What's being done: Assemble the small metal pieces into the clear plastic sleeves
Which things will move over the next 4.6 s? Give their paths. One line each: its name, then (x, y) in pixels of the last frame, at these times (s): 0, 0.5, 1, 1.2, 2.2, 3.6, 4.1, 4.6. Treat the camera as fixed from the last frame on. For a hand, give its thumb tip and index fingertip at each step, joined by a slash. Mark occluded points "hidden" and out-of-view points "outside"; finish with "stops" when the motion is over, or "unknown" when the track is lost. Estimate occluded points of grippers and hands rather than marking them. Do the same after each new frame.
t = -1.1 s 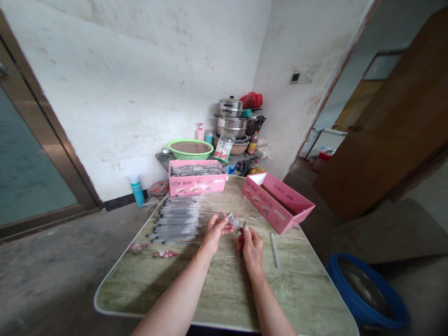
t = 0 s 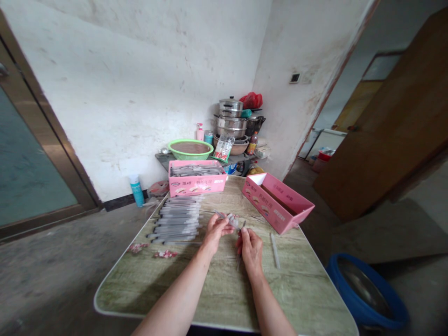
clear pen with dark tip: hidden hidden hidden hidden (218, 214) (223, 221) stops
left hand: (229, 219)/(226, 217) (223, 221)/(225, 214) (236, 230)/(246, 221) (234, 230)/(242, 225) (214, 209)/(213, 207) unknown
right hand: (243, 229)/(239, 239) (256, 229)/(250, 237) (256, 228)/(250, 236) (256, 228)/(250, 235) (245, 231)/(243, 243) (230, 237)/(231, 239) (227, 241)/(229, 239) (229, 239)/(229, 243)

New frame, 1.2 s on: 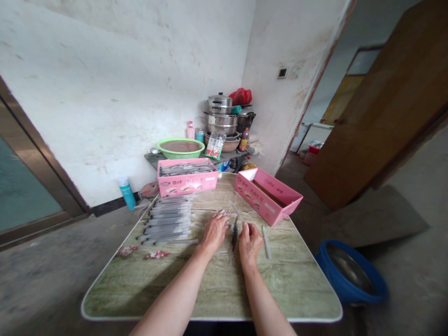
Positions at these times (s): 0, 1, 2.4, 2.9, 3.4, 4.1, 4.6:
clear pen with dark tip: hidden (209, 212) (215, 217) (214, 217) (215, 219) (217, 219) (215, 230)
left hand: (226, 226)/(234, 220) (205, 207)/(204, 204) unknown
right hand: (246, 222)/(241, 229) (236, 226)/(234, 238) (222, 232)/(223, 235) (219, 236)/(221, 235) (221, 235)/(221, 239) (226, 231)/(226, 244) (242, 225)/(236, 231)

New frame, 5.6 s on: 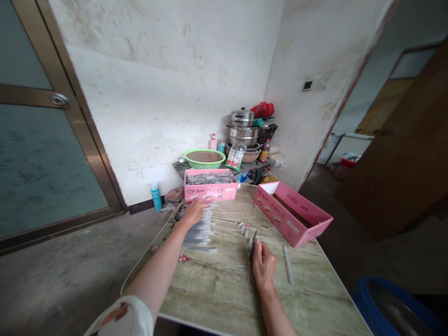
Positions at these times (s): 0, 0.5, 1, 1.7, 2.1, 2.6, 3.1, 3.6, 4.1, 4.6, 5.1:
bunch of clear pens: hidden hidden hidden (211, 169) (241, 228) (238, 241) (235, 248) stops
left hand: (203, 208)/(210, 208) (197, 178)/(200, 177) unknown
right hand: (258, 242)/(254, 253) (257, 243)/(252, 253) (256, 243)/(251, 253) (256, 242)/(251, 252) (258, 241)/(253, 252) (259, 241)/(254, 251) (252, 243)/(248, 251) (247, 244)/(242, 252) (246, 245)/(242, 253) stops

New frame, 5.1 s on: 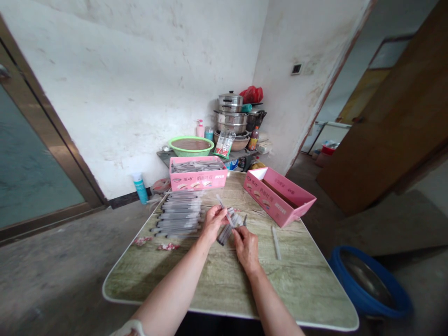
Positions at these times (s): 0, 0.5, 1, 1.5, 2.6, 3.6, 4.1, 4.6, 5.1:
translucent plastic pen barrel: (225, 210) (225, 210) (225, 210) (223, 209) (217, 204) (231, 212) (231, 219) stops
left hand: (228, 209)/(226, 211) (229, 210)/(227, 211) (229, 210)/(227, 212) (227, 208)/(225, 210) (220, 203)/(218, 204) (233, 213)/(235, 210) (226, 206)/(230, 208) (226, 206)/(228, 210) (227, 207)/(228, 212)

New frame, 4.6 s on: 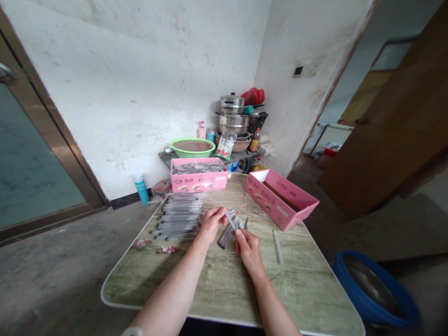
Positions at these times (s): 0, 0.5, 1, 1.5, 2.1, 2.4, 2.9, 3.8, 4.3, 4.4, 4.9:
translucent plastic pen barrel: (232, 224) (232, 225) (233, 225) (235, 225) (259, 236) (259, 236) (261, 235) (272, 244) stops
left hand: (227, 209)/(230, 213) (228, 210)/(230, 215) (230, 211)/(231, 216) (232, 212)/(234, 216) (238, 222)/(237, 224) (245, 236)/(243, 236) (231, 225)/(232, 226) (231, 212)/(233, 209) (229, 210)/(231, 208) stops
right hand: (238, 231)/(232, 240) (236, 234)/(233, 241) (235, 232)/(232, 241) (238, 229)/(230, 238) (257, 234)/(257, 241) (257, 237)/(259, 241) (260, 237)/(261, 240) (239, 231)/(236, 245) (239, 229)/(234, 239) (240, 227)/(232, 236) (236, 230)/(237, 243)

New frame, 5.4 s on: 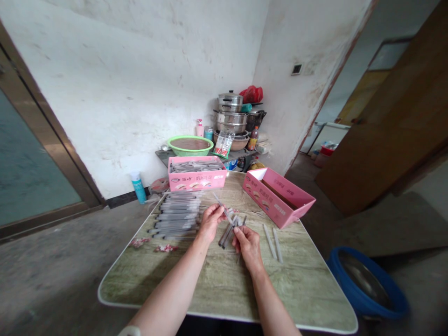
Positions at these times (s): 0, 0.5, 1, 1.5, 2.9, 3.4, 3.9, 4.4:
right hand: (237, 227)/(234, 240) (234, 228)/(235, 239) (236, 227)/(233, 238) (233, 229)/(235, 238) (244, 231)/(243, 238) (240, 233)/(241, 237) (239, 232)/(235, 235) (245, 233)/(246, 240)

